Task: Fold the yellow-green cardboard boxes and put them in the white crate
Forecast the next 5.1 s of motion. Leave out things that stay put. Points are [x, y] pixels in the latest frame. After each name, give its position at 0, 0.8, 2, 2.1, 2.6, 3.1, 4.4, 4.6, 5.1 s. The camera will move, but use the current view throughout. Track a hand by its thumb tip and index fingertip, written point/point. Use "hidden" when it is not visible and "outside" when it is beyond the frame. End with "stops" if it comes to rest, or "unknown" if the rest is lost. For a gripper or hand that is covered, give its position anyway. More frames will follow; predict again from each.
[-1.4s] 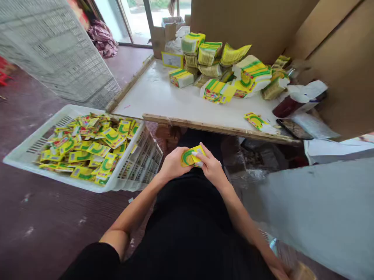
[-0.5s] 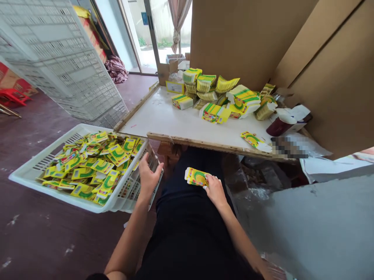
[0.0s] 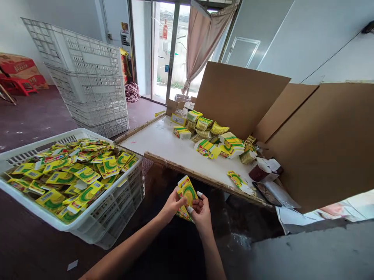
yellow-green cardboard box: [187, 191] [181, 193] [188, 208] [189, 208] [187, 206] [185, 205] hidden hidden hidden
small stack of flat yellow-green boxes: [185, 212] [196, 216] [204, 205] [204, 206] [198, 211] [191, 217] [182, 209] [183, 209] [184, 202]
left hand: [187, 196]/[188, 186] [191, 195]/[181, 192] [188, 221]/[195, 197] [189, 223]/[196, 196] [185, 223]/[190, 197] [182, 215]/[185, 199] [175, 196]/[172, 181] [175, 198]/[174, 185] [182, 185]/[192, 182]
right hand: [187, 206]/[197, 194] [180, 211]/[183, 200] [200, 203]/[195, 193] [199, 203]/[190, 199] [190, 210]/[187, 199] [191, 210]/[186, 206] [191, 223]/[188, 207] [189, 224]/[189, 207] [181, 208]/[191, 192]

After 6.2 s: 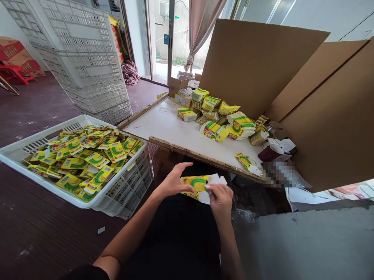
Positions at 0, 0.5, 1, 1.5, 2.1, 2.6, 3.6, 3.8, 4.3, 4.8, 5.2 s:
yellow-green cardboard box: [196, 184] [197, 190] [196, 188] [194, 185] [136, 148] hidden hidden hidden hidden hidden hidden
yellow-green cardboard box: hidden hidden hidden hidden hidden hidden [188, 177] [186, 180] [195, 177] [199, 179] [200, 184]
small stack of flat yellow-green boxes: [198, 195] [209, 191] [203, 194] [197, 197] [189, 188] [191, 189] [194, 189] [200, 195] [196, 196] [195, 195] [203, 194]
left hand: [197, 192]/[193, 165] [197, 203]/[204, 179] [194, 199]/[196, 177] [189, 193]/[192, 180] [145, 158]/[128, 146] [175, 178]/[174, 169] [189, 168]/[193, 172] [183, 166]/[187, 171] [194, 171]/[194, 172] [193, 172]/[196, 176] [203, 200]/[202, 171]
right hand: [210, 189]/[203, 189] [207, 186]/[202, 181] [199, 191]/[197, 179] [200, 189]/[194, 183] [192, 196]/[198, 181] [196, 200]/[197, 187] [191, 195]/[198, 179] [187, 197]/[191, 182] [200, 188]/[197, 183] [200, 188]/[197, 187] [204, 189]/[197, 190]

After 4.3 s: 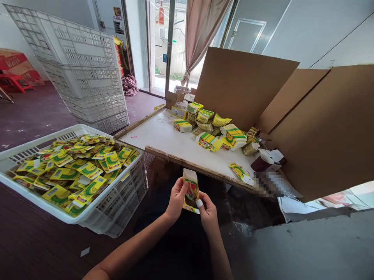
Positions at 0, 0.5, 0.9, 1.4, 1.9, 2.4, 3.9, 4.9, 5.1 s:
yellow-green cardboard box: [191, 187] [193, 189] [195, 194] [195, 203] [195, 204] [197, 197] [128, 155] [84, 153] [84, 153]
small stack of flat yellow-green boxes: [191, 207] [190, 206] [198, 205] [208, 203] [207, 203] [196, 208] [185, 201] stops
left hand: [189, 181]/[189, 182] [188, 181]/[192, 186] [198, 211]/[198, 181] [198, 215]/[202, 193] [196, 215]/[200, 196] [191, 211]/[196, 190] [140, 163]/[120, 151] [162, 189]/[172, 174] [182, 197]/[189, 175]
right hand: [196, 199]/[192, 193] [195, 199]/[192, 197] [200, 199]/[192, 201] [201, 197]/[196, 189] [201, 197]/[191, 188] [199, 199]/[200, 187] [188, 209]/[188, 195] [187, 206]/[195, 191] [185, 203]/[196, 188]

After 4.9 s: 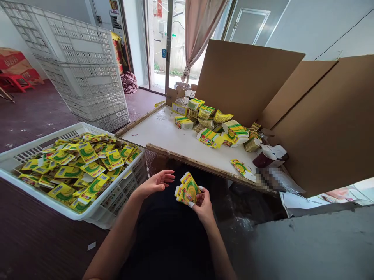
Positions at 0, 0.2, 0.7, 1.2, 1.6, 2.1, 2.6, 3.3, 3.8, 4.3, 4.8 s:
yellow-green cardboard box: [191, 186] [190, 184] [179, 186] [190, 183] [192, 186] [191, 192] [192, 199] [193, 193] [190, 191] [187, 196] [188, 196]
small stack of flat yellow-green boxes: [185, 196] [187, 197] [199, 204] [192, 204] [188, 204] [197, 200] [204, 197] [196, 205] stops
left hand: [165, 186]/[174, 172] [185, 194]/[191, 172] [179, 175]/[182, 181] [185, 179]/[191, 182] [189, 181]/[190, 184] [188, 212]/[189, 179] [191, 211]/[196, 189] [186, 203]/[188, 189] [186, 201]/[189, 187] [184, 205]/[187, 192] [183, 204]/[186, 192]
right hand: [189, 202]/[197, 188] [188, 200]/[198, 185] [178, 209]/[183, 190] [190, 198]/[193, 186] [193, 196]/[191, 198] [187, 200]/[180, 200] [198, 194]/[193, 187] [197, 196]/[197, 183] [194, 198]/[194, 183] [193, 200]/[186, 195] [187, 201]/[186, 185]

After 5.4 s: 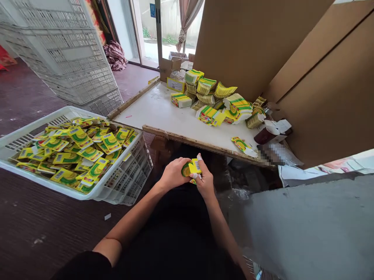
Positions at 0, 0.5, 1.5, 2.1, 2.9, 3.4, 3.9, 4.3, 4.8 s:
yellow-green cardboard box: [191, 168] [185, 164] [185, 167] [111, 141] hidden hidden hidden hidden hidden
small stack of flat yellow-green boxes: [193, 180] [187, 177] hidden [187, 174] [188, 174] [188, 175] [185, 174] stops
left hand: [188, 176]/[191, 163] [184, 171]/[186, 158] [180, 174]/[183, 160] [127, 138]/[96, 129] [135, 142]/[132, 138] [99, 140]/[96, 133] [92, 127]/[81, 117] [99, 132]/[94, 127] [96, 136]/[95, 134]
right hand: [191, 171]/[196, 154] [187, 170]/[182, 163] [182, 172]/[188, 153] [192, 179]/[190, 170] [195, 182]/[194, 173] [193, 182]/[193, 174] [189, 180]/[189, 173] stops

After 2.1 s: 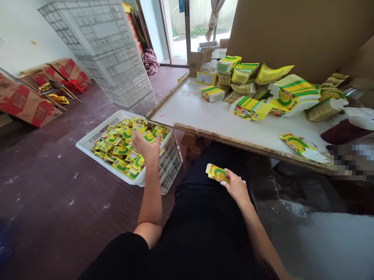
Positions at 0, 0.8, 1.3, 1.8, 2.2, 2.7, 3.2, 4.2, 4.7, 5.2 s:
yellow-green cardboard box: hidden hidden hidden hidden hidden hidden [215, 160] [227, 160] [232, 157] [230, 160]
small stack of flat yellow-green boxes: [219, 174] [220, 175] [221, 176] [217, 174] [215, 173] [214, 173] [212, 168] [227, 176] stops
left hand: [162, 135]/[139, 128] [168, 139]/[166, 136] [141, 137]/[139, 131] [136, 126]/[129, 118] [141, 130]/[137, 126] [139, 133]/[138, 132] [193, 152]/[193, 142] [217, 151]/[227, 149] [231, 161]/[230, 153] [228, 163]/[226, 161]
right hand: [225, 181]/[223, 170] [228, 184]/[227, 174] [225, 184]/[226, 175] [221, 181]/[222, 173] [220, 179]/[220, 172] [219, 181]/[219, 173] [218, 171]/[222, 159] [227, 171]/[228, 161] [237, 170]/[234, 160] [230, 171]/[229, 168]

